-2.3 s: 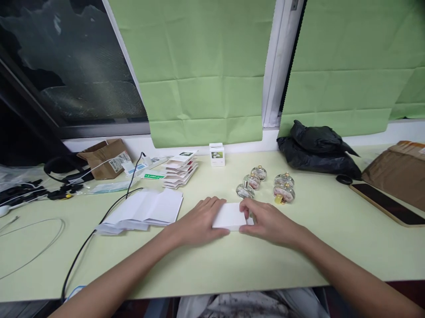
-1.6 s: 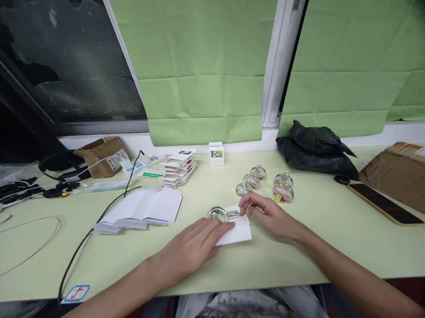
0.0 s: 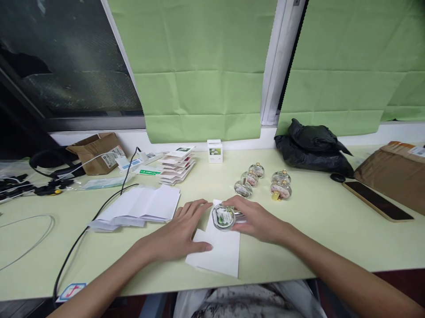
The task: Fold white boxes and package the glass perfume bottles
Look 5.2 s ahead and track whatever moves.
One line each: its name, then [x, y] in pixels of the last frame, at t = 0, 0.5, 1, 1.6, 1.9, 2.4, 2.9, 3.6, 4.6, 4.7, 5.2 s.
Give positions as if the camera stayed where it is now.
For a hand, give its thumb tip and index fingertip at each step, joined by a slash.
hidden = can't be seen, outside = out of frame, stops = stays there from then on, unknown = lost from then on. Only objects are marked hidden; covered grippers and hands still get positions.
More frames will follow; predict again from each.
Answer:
white cardboard insert: [218, 246] [219, 243] [220, 243] [222, 240] [222, 239] [223, 231] [217, 222] [214, 211] [212, 207] [213, 209] [209, 201]
round glass perfume bottle: [223, 216] [225, 217] [226, 218] [223, 213] [222, 214] [243, 208] [257, 205] [260, 206] [260, 207] [261, 207] [260, 203]
silver bottle cap: [240, 216] [242, 213] [242, 212] [240, 219] [240, 219] [251, 194] [264, 188] [263, 189] [262, 195] stops
left hand: [210, 246]/[215, 207] [214, 247]/[219, 209] [226, 233]/[224, 213] [211, 212]/[214, 217] [215, 216]/[216, 210] [223, 224]/[228, 218] [216, 219]/[219, 216] [209, 203]/[211, 204] [209, 202]/[210, 206] [210, 204]/[211, 201] [201, 195]/[196, 178]
right hand: [231, 229]/[222, 208] [234, 230]/[224, 206] [236, 233]/[224, 207] [235, 222]/[228, 214] [236, 224]/[229, 212] [247, 204]/[249, 204] [260, 194]/[263, 199] [261, 194]/[267, 202] [256, 204]/[256, 198] [258, 202]/[255, 195] [260, 206]/[255, 196]

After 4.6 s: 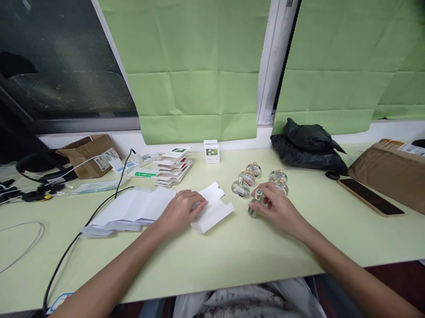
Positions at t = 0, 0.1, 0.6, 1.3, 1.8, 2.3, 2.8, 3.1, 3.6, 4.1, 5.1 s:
white cardboard insert: [210, 208] [211, 210] [207, 203] [211, 198] [211, 202] [211, 205] [166, 203] [166, 204] [144, 202] stops
left hand: [206, 203]/[207, 207] [208, 206]/[209, 202] [198, 196]/[193, 179] [214, 214]/[206, 201] [211, 203]/[214, 199] [210, 199]/[214, 199] [163, 195]/[156, 182] [171, 206]/[181, 200] [159, 215]/[167, 209] [173, 212]/[178, 212] [224, 197]/[223, 186]
right hand: [254, 204]/[254, 198] [256, 202]/[253, 195] [258, 206]/[252, 196] [228, 196]/[224, 190] [230, 194]/[222, 192] [221, 199]/[226, 194] [218, 206]/[223, 194] [218, 206]/[220, 197] [218, 206]/[218, 201] [218, 207]/[218, 202] [267, 200]/[273, 187]

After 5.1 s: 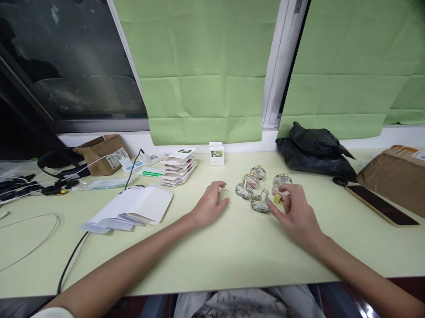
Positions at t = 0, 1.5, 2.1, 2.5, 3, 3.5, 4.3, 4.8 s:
round glass perfume bottle: [261, 204] [278, 202] [279, 198] [281, 196] [278, 199] [252, 208] [245, 206] [242, 202]
silver bottle cap: [264, 194] [282, 192] [283, 189] [284, 187] [280, 190] [256, 200] [287, 203] [266, 211]
left hand: [227, 198]/[227, 188] [247, 197]/[238, 180] [249, 193]/[240, 179] [249, 193]/[241, 177] [236, 202]/[234, 193] [256, 214]/[252, 210] [247, 210]/[245, 206] [244, 205]/[244, 202]
right hand: [271, 203]/[278, 191] [280, 204]/[287, 199] [280, 198]/[289, 197] [281, 197]/[290, 194] [280, 199]/[285, 197] [256, 208]/[256, 199] [285, 204]/[282, 199] [268, 217]/[267, 210]

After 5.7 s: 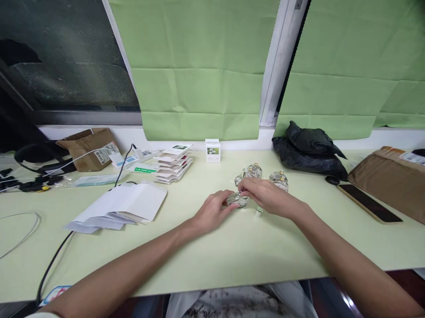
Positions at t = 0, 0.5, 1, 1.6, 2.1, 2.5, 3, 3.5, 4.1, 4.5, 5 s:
round glass perfume bottle: [236, 201] [237, 201] [238, 200] [253, 195] [276, 194] stops
silver bottle cap: [259, 211] [259, 211] [259, 211] [259, 211] [261, 206] [269, 199] [268, 201] [268, 201] hidden hidden hidden
small silver spray nozzle: [245, 182] [248, 176] [270, 214] [269, 217] [269, 217] [273, 210] [274, 200] hidden hidden hidden hidden
round glass perfume bottle: [240, 180] [240, 180] [240, 180] [240, 180] [240, 180] [240, 180] [240, 180] [234, 189] [226, 190] [219, 184] [221, 186]
silver bottle cap: [245, 174] [245, 174] [245, 174] [245, 174] [245, 174] [245, 174] [245, 174] [236, 181] [244, 178] [238, 192] [234, 197]
small silver spray nozzle: hidden hidden hidden hidden hidden hidden hidden hidden [237, 183] [225, 174] [233, 183]
left hand: [239, 204]/[238, 197] [240, 204]/[238, 201] [240, 204]/[238, 199] [256, 202]/[254, 193] [266, 212]/[259, 207] [271, 206]/[266, 202] [251, 191]/[232, 174] [241, 194]/[230, 185] [229, 199]/[230, 179] [225, 189]/[222, 173] [224, 193]/[228, 176]
right hand: [245, 191]/[243, 196] [250, 176]/[248, 177] [273, 215]/[271, 216] [257, 197]/[254, 190] [279, 197]/[284, 193] [275, 211]/[281, 216] [274, 203]/[279, 209] [272, 196]/[273, 200] [245, 178]/[246, 180] [237, 194]/[237, 192] [237, 183]/[236, 184]

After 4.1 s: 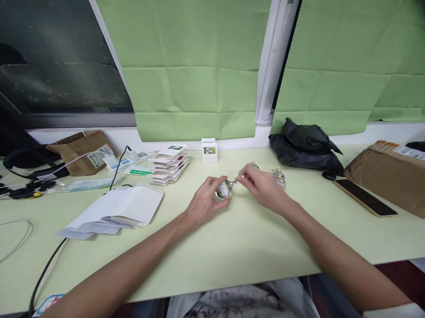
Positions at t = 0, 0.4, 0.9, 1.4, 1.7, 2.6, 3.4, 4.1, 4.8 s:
round glass perfume bottle: [222, 190] [216, 184] [217, 186] [206, 178] [218, 178] [242, 182] stops
silver bottle cap: [240, 178] [235, 191] [232, 196] [232, 196] [232, 196] [232, 196] [236, 189] [236, 189] hidden
small silver spray nozzle: [234, 182] [222, 173] [229, 183] [242, 178] [240, 200] [242, 198] [239, 193] hidden hidden
white perfume box with green picture: [209, 152] [209, 152] [209, 152] [209, 152] [209, 152] [209, 152] [209, 152] [209, 151] [208, 168]
left hand: [226, 198]/[227, 179] [222, 188]/[218, 173] [221, 193]/[225, 176] [212, 184]/[209, 168] [227, 184]/[218, 174] [229, 181]/[229, 181] [234, 194]/[230, 187] [214, 156]/[212, 136] [212, 166]/[211, 159]
right hand: [241, 177]/[242, 179] [235, 193]/[234, 191] [233, 182]/[233, 184] [247, 178]/[246, 181] [244, 200]/[243, 200] [245, 200]/[246, 198] [246, 196]/[243, 195] [237, 201]/[238, 202] [235, 198]/[235, 200]

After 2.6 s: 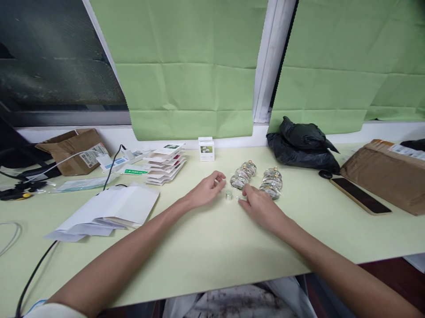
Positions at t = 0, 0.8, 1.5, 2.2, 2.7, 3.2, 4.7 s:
silver bottle cap: [228, 196] [233, 188] [233, 188] hidden hidden hidden hidden
white perfume box with green picture: [207, 151] [207, 151] [207, 150] [206, 168] [210, 195] stops
left hand: [226, 181]/[226, 181] [232, 194]/[228, 187] [211, 156]/[209, 135] [209, 166]/[208, 158] [220, 215]/[218, 186] [218, 212]/[220, 182] [208, 204]/[210, 184]
right hand: [242, 199]/[243, 197] [243, 196]/[240, 195] [234, 200]/[235, 202] [232, 198]/[232, 200] [225, 192]/[219, 186] [225, 195]/[220, 192] [222, 195]/[227, 198]

